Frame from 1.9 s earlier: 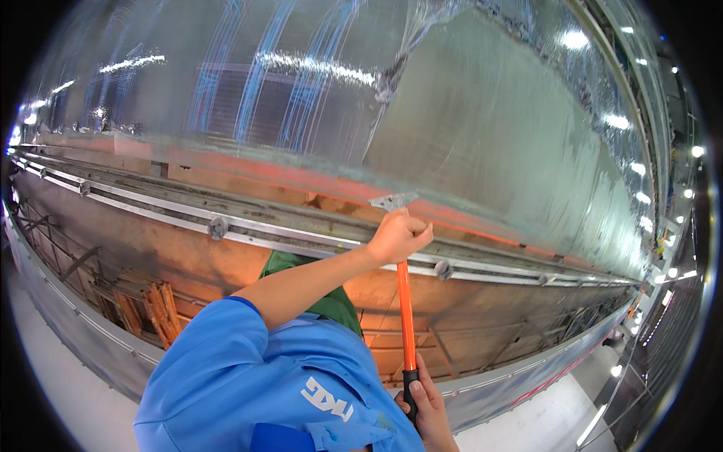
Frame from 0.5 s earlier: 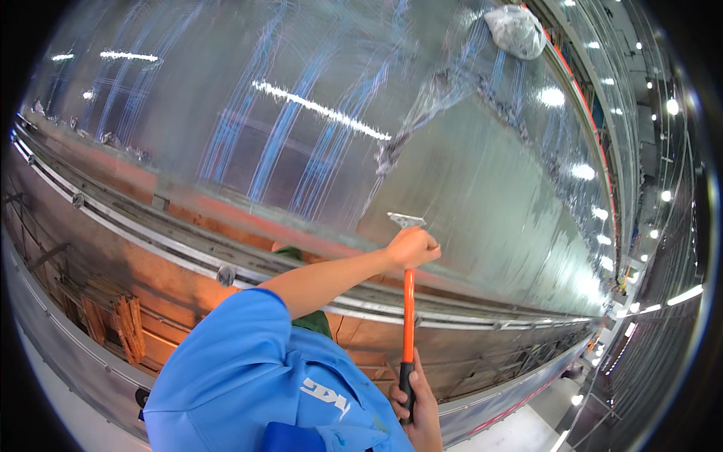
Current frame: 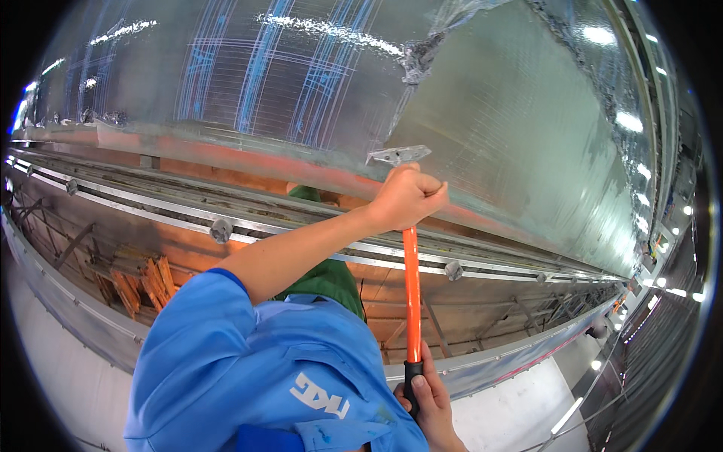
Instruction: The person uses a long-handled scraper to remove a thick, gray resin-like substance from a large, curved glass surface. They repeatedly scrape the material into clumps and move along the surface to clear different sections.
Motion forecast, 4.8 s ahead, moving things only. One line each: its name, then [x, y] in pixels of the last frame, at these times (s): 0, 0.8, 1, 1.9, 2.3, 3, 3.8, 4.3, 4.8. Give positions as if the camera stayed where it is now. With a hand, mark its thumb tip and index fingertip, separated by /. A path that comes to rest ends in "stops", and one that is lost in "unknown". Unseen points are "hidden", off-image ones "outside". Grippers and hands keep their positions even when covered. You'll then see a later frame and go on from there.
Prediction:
long scraper with orange shaft and black grip: [412, 282] [516, 67] [496, 136] [418, 242] [485, 97] [409, 292] [459, 118] [481, 114] [426, 245]
left hand: [445, 186]/[417, 200] [524, 10]/[504, 11] [524, 65]/[504, 67] [454, 144]/[425, 159] [501, 33]/[474, 35] [445, 200]/[423, 206] [480, 39]/[449, 43] [506, 42]/[488, 45] [405, 169]/[407, 157]
right hand: [414, 375]/[423, 341] [556, 108]/[529, 104] [518, 207]/[504, 185] [418, 353]/[429, 318] [520, 179]/[497, 173] [408, 369]/[414, 336] [486, 216]/[469, 194] [509, 176]/[491, 149] [419, 318]/[425, 283]

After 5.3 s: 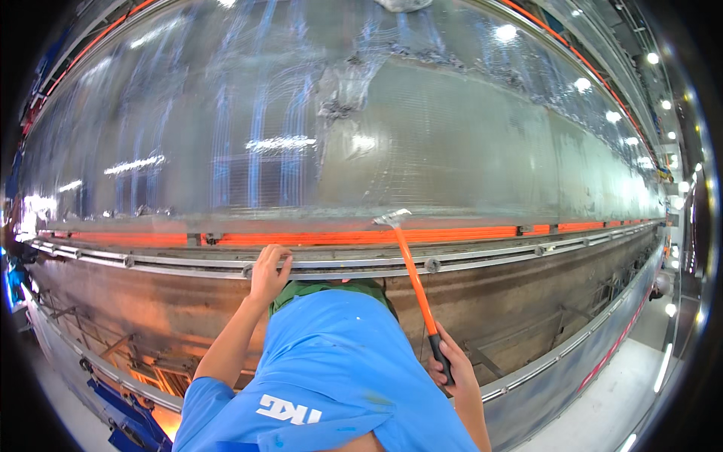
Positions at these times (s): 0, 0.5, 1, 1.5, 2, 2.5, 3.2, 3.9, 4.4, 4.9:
long scraper with orange shaft and black grip: [419, 292] [413, 302] [375, 194] [337, 52] [374, 64] [356, 23] [392, 169] [413, 294] [412, 258] [463, 272]
left hand: [290, 260]/[287, 256] [219, 243]/[217, 239] [226, 252]/[223, 246] [229, 249]/[225, 242] [227, 243]/[224, 239] [230, 240]/[227, 238] [227, 245]/[224, 242] [221, 244]/[220, 242] [232, 260]/[223, 252] [304, 292]/[303, 284]
right hand: [444, 344]/[438, 323] [429, 362]/[430, 341] [388, 244]/[388, 233] [354, 63]/[358, 58] [400, 91]/[399, 72] [384, 28]/[384, 24] [402, 234]/[406, 220] [426, 349]/[429, 331] [422, 318]/[426, 295] [456, 314]/[469, 301]

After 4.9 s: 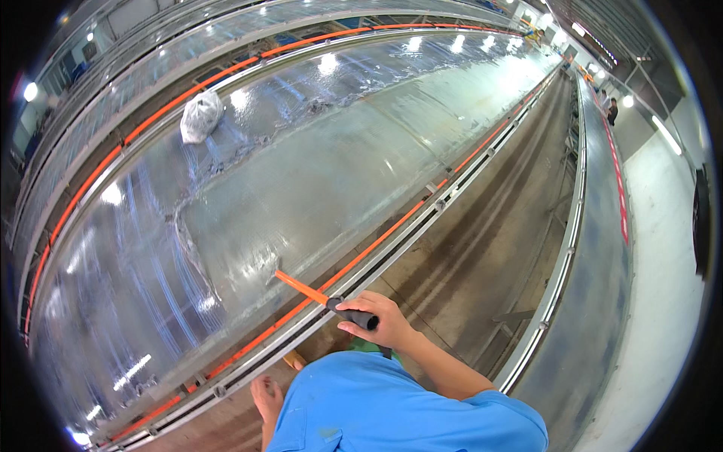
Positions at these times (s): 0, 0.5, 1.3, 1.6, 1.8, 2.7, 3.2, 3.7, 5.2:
long scraper with orange shaft and black grip: [313, 294] [330, 258] [292, 257] [247, 305] [251, 335] [276, 361] [225, 311] [191, 218] [204, 272]
left hand: [274, 387]/[268, 382] [318, 374]/[316, 373] [301, 373]/[298, 372] [279, 377]/[270, 364] [274, 341]/[259, 322] [275, 318]/[268, 332] [234, 273]/[231, 288] [203, 203]/[201, 217] [211, 249]/[209, 264]
right hand: [343, 328]/[341, 311] [365, 244]/[364, 249] [304, 288]/[314, 289] [272, 356]/[283, 353] [273, 395]/[281, 391] [292, 422]/[303, 418] [221, 375]/[233, 368] [167, 229]/[184, 231] [198, 316]/[211, 316]

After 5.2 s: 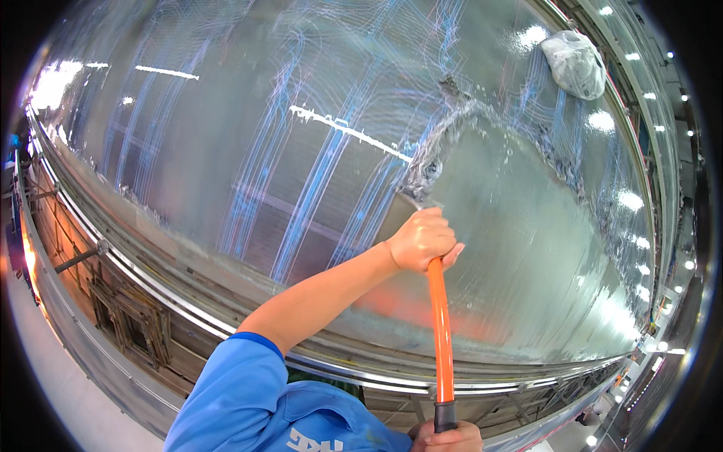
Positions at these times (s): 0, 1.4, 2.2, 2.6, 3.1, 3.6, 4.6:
long scraper with orange shaft and black grip: [442, 322] [364, 419] [495, 165] [522, 252] [426, 379] [528, 226] [547, 183]
left hand: [457, 244]/[433, 251] [392, 340]/[370, 347] [500, 118]/[478, 123] [502, 179]/[479, 180] [449, 303]/[428, 300] [516, 162]/[497, 167] [523, 125]/[504, 131]
right hand: outside outside [517, 336]/[506, 335] [568, 383]/[554, 367] outside [558, 359]/[542, 361] [601, 289]/[585, 303]

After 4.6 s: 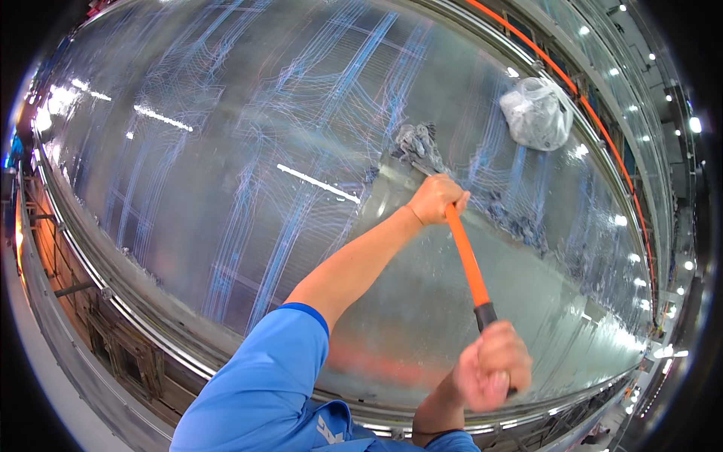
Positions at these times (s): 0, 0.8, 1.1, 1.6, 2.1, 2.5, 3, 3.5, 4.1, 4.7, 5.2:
long scraper with orange shaft and black grip: [470, 268] [456, 271] [432, 342] [449, 288] [465, 359] [510, 284] [485, 329] [490, 344] [485, 331] [492, 316] [503, 264]
left hand: [467, 199]/[447, 208] [453, 196]/[434, 206] [433, 249]/[413, 260] [443, 207]/[424, 219] [464, 277]/[445, 285] [499, 215]/[480, 220] [487, 256]/[468, 264] [485, 266]/[465, 273] [483, 253]/[465, 261] [484, 236]/[464, 244] [491, 198]/[474, 207]
right hand: [490, 377]/[484, 383] [475, 379]/[471, 385] [447, 451]/[448, 446] [468, 400]/[467, 403] outside [531, 375]/[522, 381] [496, 427]/[489, 430] [513, 434]/[503, 435] [505, 427]/[499, 427] [518, 409]/[509, 411] [534, 363]/[521, 371]

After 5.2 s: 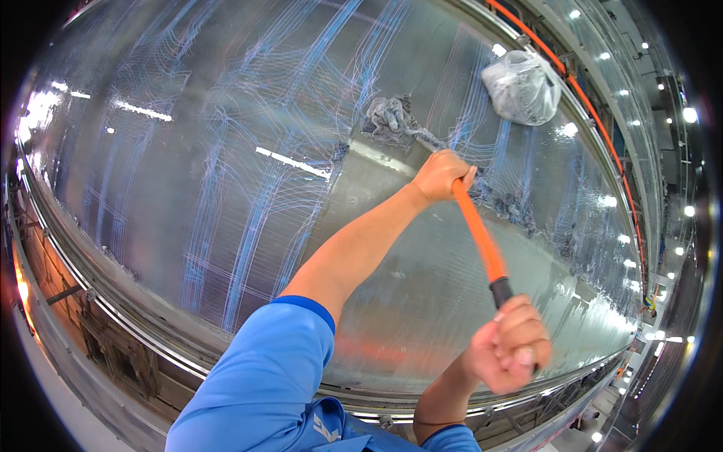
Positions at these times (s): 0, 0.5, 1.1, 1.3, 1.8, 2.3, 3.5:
long scraper with orange shaft and black grip: [486, 245] [471, 259] [364, 401] [368, 440] [389, 440] [460, 306] [424, 362]
left hand: [473, 174]/[454, 183] [461, 179]/[443, 189] [381, 326]/[360, 329] [378, 382]/[360, 381] [405, 398]/[391, 398] [462, 226]/[446, 229] [425, 297]/[410, 301]
right hand: [521, 359]/[507, 365] [510, 384]/[500, 387] outside outside outside [466, 379]/[476, 352] [434, 442]/[442, 418]

